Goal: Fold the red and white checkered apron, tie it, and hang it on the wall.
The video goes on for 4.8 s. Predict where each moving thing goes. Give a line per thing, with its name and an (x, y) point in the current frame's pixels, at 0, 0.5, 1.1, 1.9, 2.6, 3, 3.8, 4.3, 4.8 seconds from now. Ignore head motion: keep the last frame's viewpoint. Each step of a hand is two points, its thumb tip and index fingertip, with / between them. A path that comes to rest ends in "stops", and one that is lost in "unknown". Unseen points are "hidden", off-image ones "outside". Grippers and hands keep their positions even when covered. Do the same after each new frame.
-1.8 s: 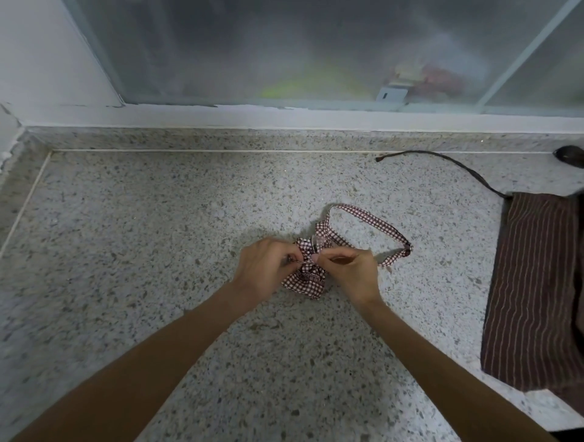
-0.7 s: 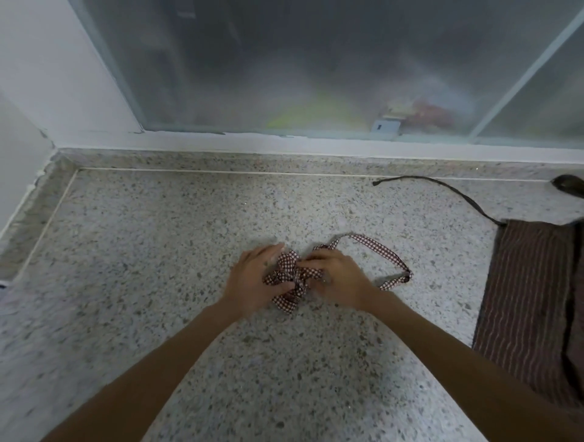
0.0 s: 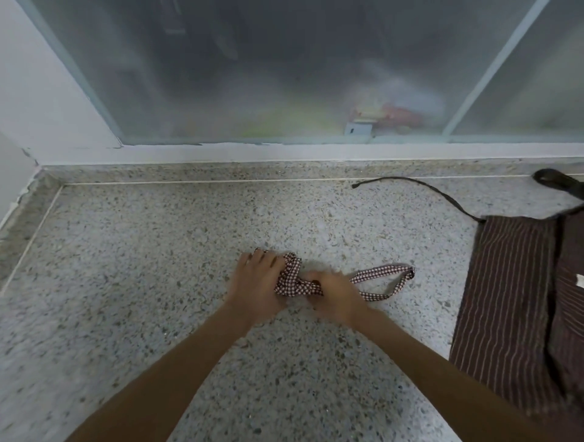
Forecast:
red and white checkered apron: (292, 280) (341, 257) outside hidden hidden hidden hidden hidden hidden
left hand: (291, 298)/(281, 268) (344, 244)/(344, 246) outside unknown
right hand: (307, 291)/(298, 290) (419, 230)/(411, 226) unknown

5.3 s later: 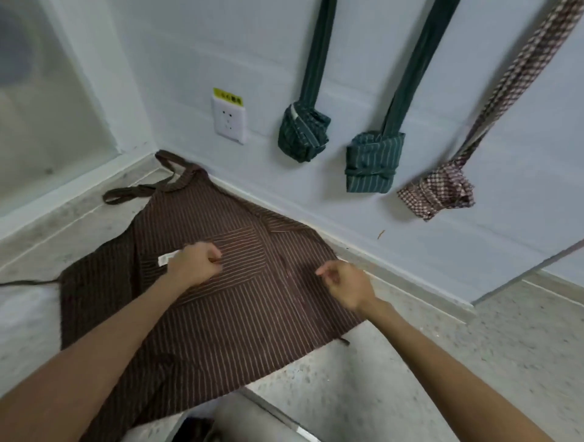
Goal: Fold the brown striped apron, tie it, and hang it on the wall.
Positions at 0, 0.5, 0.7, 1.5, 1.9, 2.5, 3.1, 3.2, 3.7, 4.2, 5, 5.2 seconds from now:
brown striped apron: (214, 283) (177, 295) (137, 301) (105, 275) (27, 308) outside hidden hidden hidden hidden outside outside
left hand: (224, 267)/(221, 256) (125, 315)/(141, 289) (108, 282)/(106, 274) (136, 214)/(133, 210) (16, 253)/(26, 259) outside unknown
right hand: (326, 274)/(314, 272) (218, 273)/(223, 251) (183, 297)/(182, 281) (164, 246)/(163, 250) (84, 244)/(62, 201) outside/(3, 261) outside outside unknown

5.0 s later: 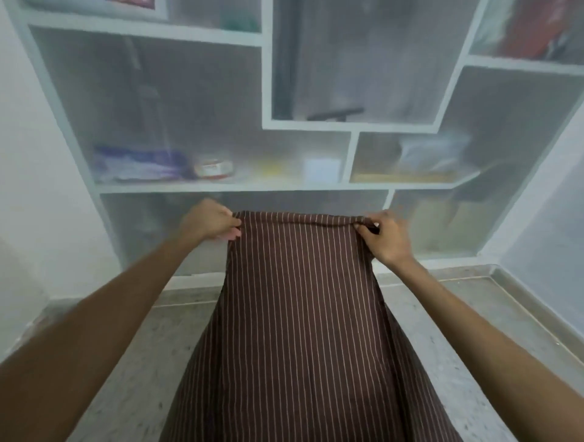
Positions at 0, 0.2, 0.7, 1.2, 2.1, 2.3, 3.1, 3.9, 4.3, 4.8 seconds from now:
brown striped apron: (306, 355) (295, 357) (297, 393) (308, 390) (332, 396) (326, 404) (296, 389) (276, 401) (287, 421) (326, 409)
left hand: (239, 219)/(236, 228) (252, 247)/(250, 249) (274, 381)/(275, 340) (332, 373)/(318, 325) (333, 406)/(298, 352) (337, 381)/(303, 348) (208, 347)/(212, 335) (187, 342)/(174, 354) (174, 345)/(175, 349) (222, 297)/(223, 302)
right hand: (358, 225)/(360, 234) (344, 246)/(342, 247) (328, 374)/(335, 347) (399, 345)/(409, 340) (403, 394)/(394, 364) (399, 374)/(396, 355) (230, 417)/(227, 383) (151, 440)/outside outside outside/(252, 414)

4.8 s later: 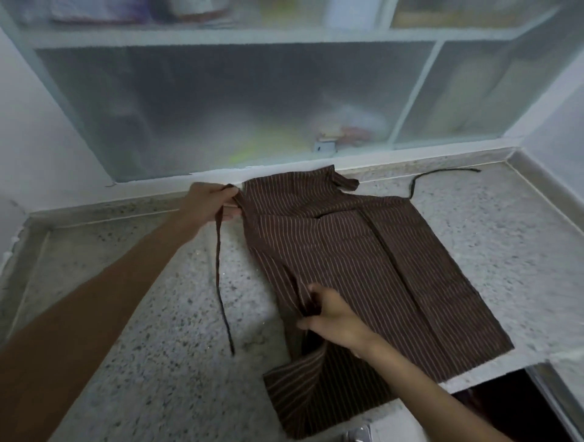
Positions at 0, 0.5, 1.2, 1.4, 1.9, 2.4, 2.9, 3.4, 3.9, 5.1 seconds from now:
brown striped apron: (370, 287) (417, 278) (411, 294) (408, 339) (371, 329) (353, 302) (336, 286) (339, 269) (339, 268) (336, 276)
left hand: (239, 190)/(242, 196) (419, 176)/(409, 181) (398, 329)/(376, 282) (383, 383)/(369, 323) (334, 350)/(315, 326) (286, 220)/(269, 229) (281, 218)/(272, 216) (296, 188)/(293, 185) (305, 201)/(314, 194) (281, 188)/(279, 190)
right hand: (293, 322)/(292, 299) (483, 280)/(473, 274) (478, 323)/(461, 306) (481, 377)/(464, 358) (425, 336)/(406, 312) (369, 251)/(367, 248) (315, 200)/(317, 206) (323, 208)/(322, 205) (313, 206)/(295, 197) (318, 180)/(314, 182)

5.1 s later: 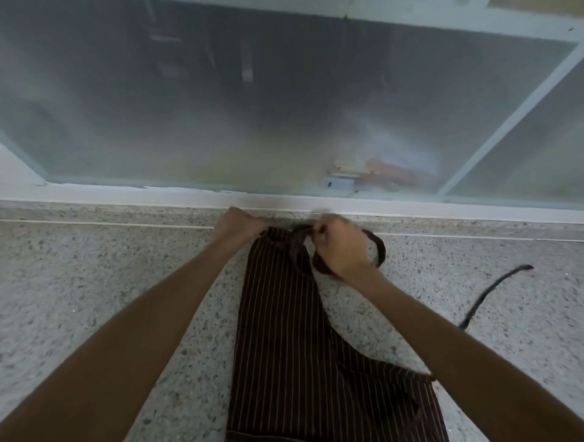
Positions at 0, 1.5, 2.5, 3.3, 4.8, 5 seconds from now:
brown striped apron: (306, 387) outside outside (317, 400) (339, 419) (349, 430)
left hand: (265, 228)/(261, 232) (292, 406)/(292, 321) (268, 388)/(279, 313) (274, 242)/(256, 241) (299, 262)/(302, 263) (313, 238)/(318, 237)
right hand: (319, 228)/(315, 228) (420, 377)/(407, 375) (417, 370)/(414, 374) (364, 402)/(336, 373) (349, 258)/(324, 277) (359, 255)/(326, 282)

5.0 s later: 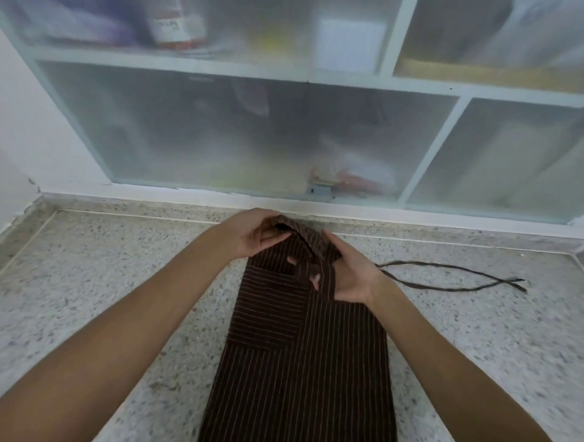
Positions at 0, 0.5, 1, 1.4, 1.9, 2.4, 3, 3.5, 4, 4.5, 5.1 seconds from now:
brown striped apron: (301, 346) (296, 405) (293, 410) outside (302, 411) (298, 340) (294, 350) (293, 370) (285, 352) (291, 326) (295, 331)
left hand: (286, 216)/(288, 215) (260, 278)/(270, 278) (228, 403)/(228, 375) outside outside/(229, 413) (239, 350)/(237, 358) (217, 407)/(211, 403) (206, 415)/(225, 378) (245, 280)/(248, 257) (257, 268)/(263, 246) (246, 267)/(251, 249)
right hand: (317, 230)/(295, 249) (320, 329)/(322, 356) outside outside outside/(325, 431) (270, 361)/(278, 380) (276, 417)/(287, 413) outside (310, 304)/(308, 289) (339, 275)/(344, 259) (354, 277)/(351, 268)

